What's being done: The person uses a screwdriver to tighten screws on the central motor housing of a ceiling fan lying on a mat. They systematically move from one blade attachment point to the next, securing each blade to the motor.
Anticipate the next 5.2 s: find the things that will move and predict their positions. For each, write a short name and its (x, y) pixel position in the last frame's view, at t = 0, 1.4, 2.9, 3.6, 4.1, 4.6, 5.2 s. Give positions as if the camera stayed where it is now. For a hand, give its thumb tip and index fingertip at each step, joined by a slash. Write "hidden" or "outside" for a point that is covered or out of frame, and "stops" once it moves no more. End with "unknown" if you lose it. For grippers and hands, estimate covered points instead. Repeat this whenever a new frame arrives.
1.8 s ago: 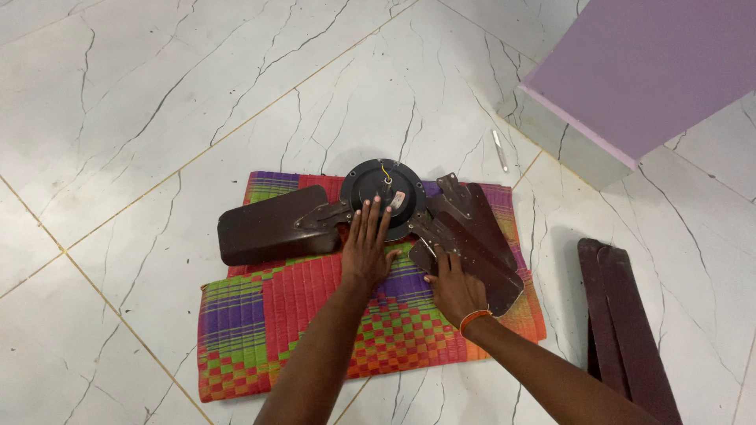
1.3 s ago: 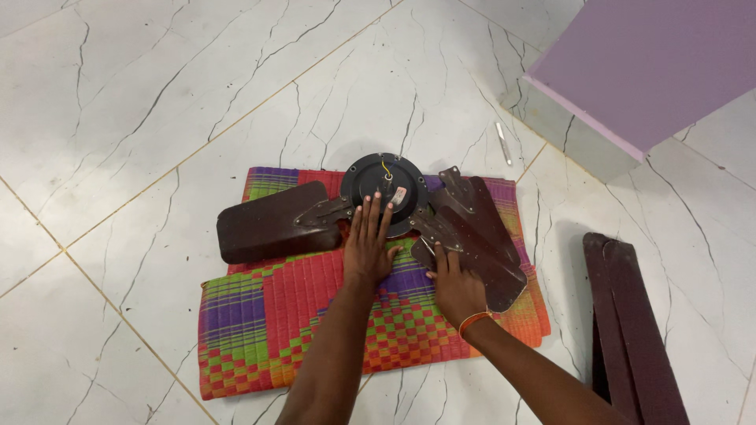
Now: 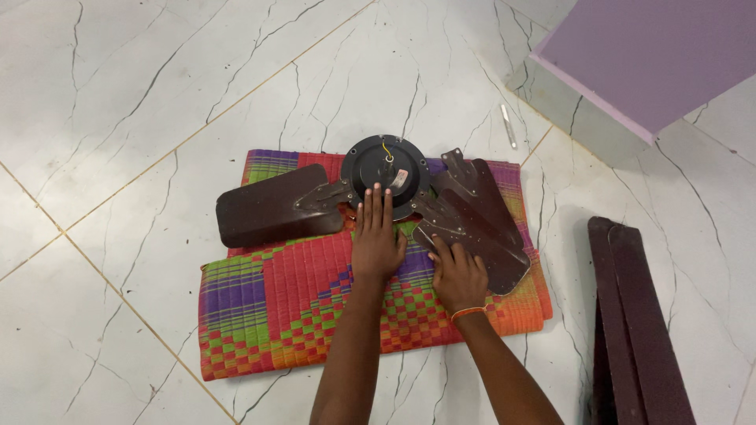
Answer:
small metal screwdriver: (430, 240) (432, 238) (446, 229) (436, 219) (435, 219) (439, 221) (437, 206)
left hand: (398, 230)/(384, 190) (398, 229)/(385, 188) (400, 227)/(398, 185) stops
right hand: (432, 256)/(437, 238) (434, 252)/(439, 236) (443, 232)/(450, 223) (434, 223)/(440, 213) (434, 225)/(439, 213) (438, 225)/(442, 217) (430, 210)/(435, 206)

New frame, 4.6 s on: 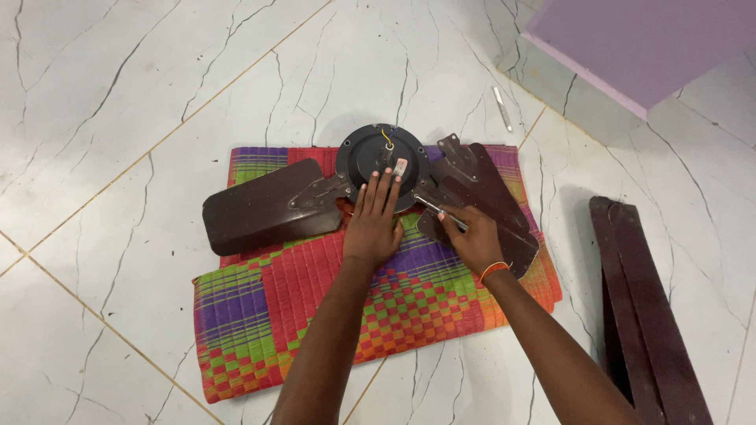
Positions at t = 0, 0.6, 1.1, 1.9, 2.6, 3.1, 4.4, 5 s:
small metal screwdriver: (442, 213) (438, 197) (434, 198) (429, 200) hidden hidden hidden hidden
right hand: (442, 217)/(444, 208) (432, 202)/(435, 197) (430, 204)/(442, 196) (428, 212)/(435, 195) (434, 209)/(441, 200) (434, 204)/(441, 199) (420, 205)/(436, 199) (430, 195)/(444, 189)

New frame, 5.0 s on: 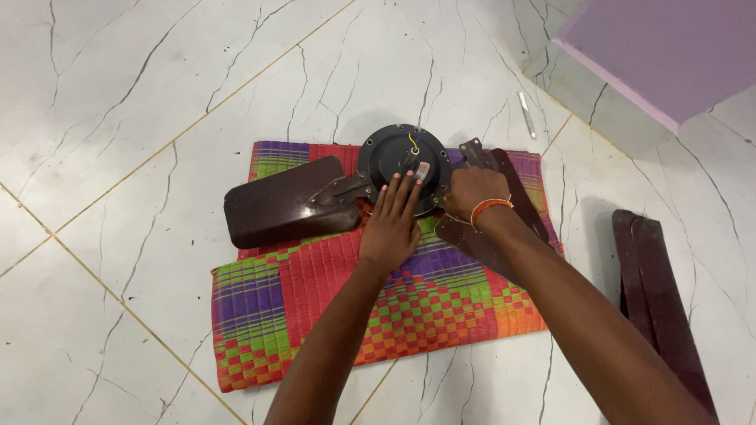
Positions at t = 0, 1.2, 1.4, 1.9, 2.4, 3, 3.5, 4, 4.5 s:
small metal screwdriver: hidden (445, 201) (451, 211) (451, 222) (460, 220) (460, 208) (457, 205) (450, 194) hidden
right hand: (447, 198)/(461, 193) (451, 209)/(455, 206) (452, 221)/(452, 214) (452, 237)/(456, 219) (461, 232)/(466, 214) (459, 211)/(457, 202) (453, 208)/(452, 199) (444, 201)/(448, 201) (440, 201)/(448, 196)

